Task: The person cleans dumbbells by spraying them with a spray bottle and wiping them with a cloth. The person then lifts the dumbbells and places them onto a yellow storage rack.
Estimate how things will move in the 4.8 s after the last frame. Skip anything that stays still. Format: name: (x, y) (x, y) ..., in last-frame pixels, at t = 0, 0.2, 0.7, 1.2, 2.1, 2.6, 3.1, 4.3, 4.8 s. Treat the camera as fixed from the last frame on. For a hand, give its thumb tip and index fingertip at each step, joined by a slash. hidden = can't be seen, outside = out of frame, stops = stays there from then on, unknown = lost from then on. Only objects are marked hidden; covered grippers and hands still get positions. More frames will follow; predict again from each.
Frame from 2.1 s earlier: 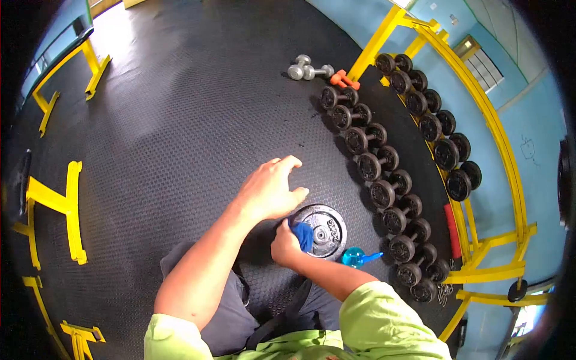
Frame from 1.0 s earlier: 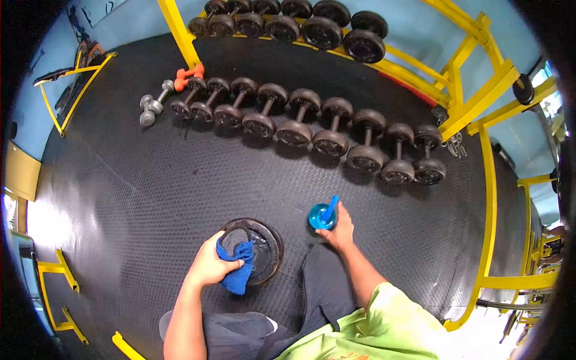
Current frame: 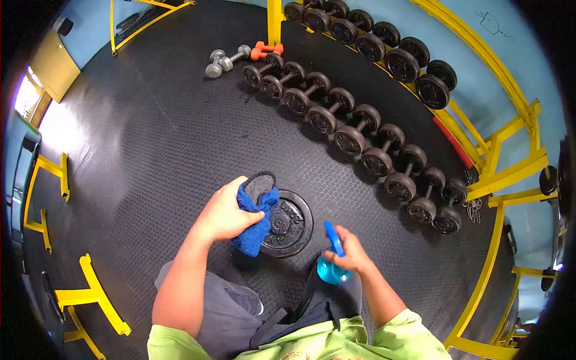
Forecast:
blue cleaning cloth: (256, 216) (256, 213) (287, 228) (273, 228) (303, 205) (341, 247) (302, 209) (358, 219) (363, 204)
blue spray bottle: (334, 261) (332, 223) (335, 215) stops
left hand: (262, 217)/(255, 194) (264, 212)/(254, 189) (300, 222)/(288, 197) (235, 184)/(227, 168) (221, 212)/(214, 182) (212, 209)/(210, 187) (226, 207)/(222, 184) (333, 234)/(319, 238) (369, 212)/(356, 216)
right hand: (324, 255)/(329, 234) (328, 222)/(344, 204) (330, 228)/(349, 200) (271, 263)/(263, 247) (250, 205)/(259, 189) (313, 261)/(313, 258) (295, 219)/(305, 202) (365, 220)/(370, 205) (369, 200)/(374, 196)

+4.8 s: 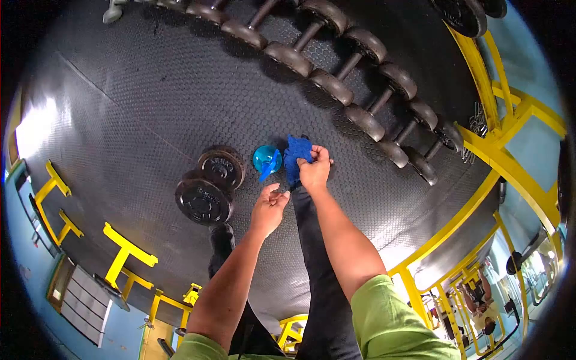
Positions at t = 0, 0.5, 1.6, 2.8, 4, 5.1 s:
large black dumbbell: (212, 184) (212, 184) (212, 184) (214, 199) (418, 353) (476, 210)
blue cleaning cloth: (298, 157) (340, 82) (336, 86) stops
blue spray bottle: (267, 161) (267, 161) (293, 125) (279, 111) stops
left hand: (287, 194)/(277, 188) (330, 142)/(317, 118) (286, 162)/(285, 131) (210, 236)/(205, 215) unknown
right hand: (301, 159)/(312, 149) (344, 91)/(365, 86) (291, 138)/(304, 139) (212, 202)/(219, 210) (425, 358)/(426, 356) (484, 195)/(484, 195)

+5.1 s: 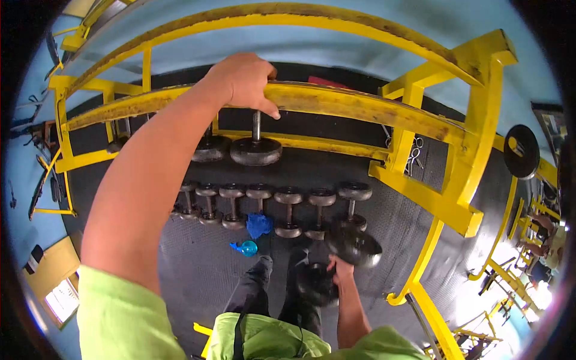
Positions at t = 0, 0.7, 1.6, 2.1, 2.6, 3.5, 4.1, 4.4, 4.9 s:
large black dumbbell: (337, 265) (307, 157) (319, 137) stops
blue cleaning cloth: (259, 225) (259, 225) (259, 225) (259, 225) (259, 225) (259, 225) (249, 263) (243, 269) (246, 272)
left hand: (274, 116)/(264, 80) (270, 115)/(262, 94) (269, 115)/(260, 80) (256, 239)/(251, 214) (204, 299)/(198, 286) (237, 240)/(228, 239) (245, 258)/(241, 255) (244, 264)/(240, 256) (237, 277)/(225, 261)
right hand: (330, 258)/(332, 257) (301, 123)/(304, 124) (323, 198)/(333, 193) (274, 253)/(283, 249) (197, 291)/(202, 287) (250, 242)/(250, 231) (248, 272)/(253, 265) (241, 276)/(247, 270) (243, 279)/(250, 274)

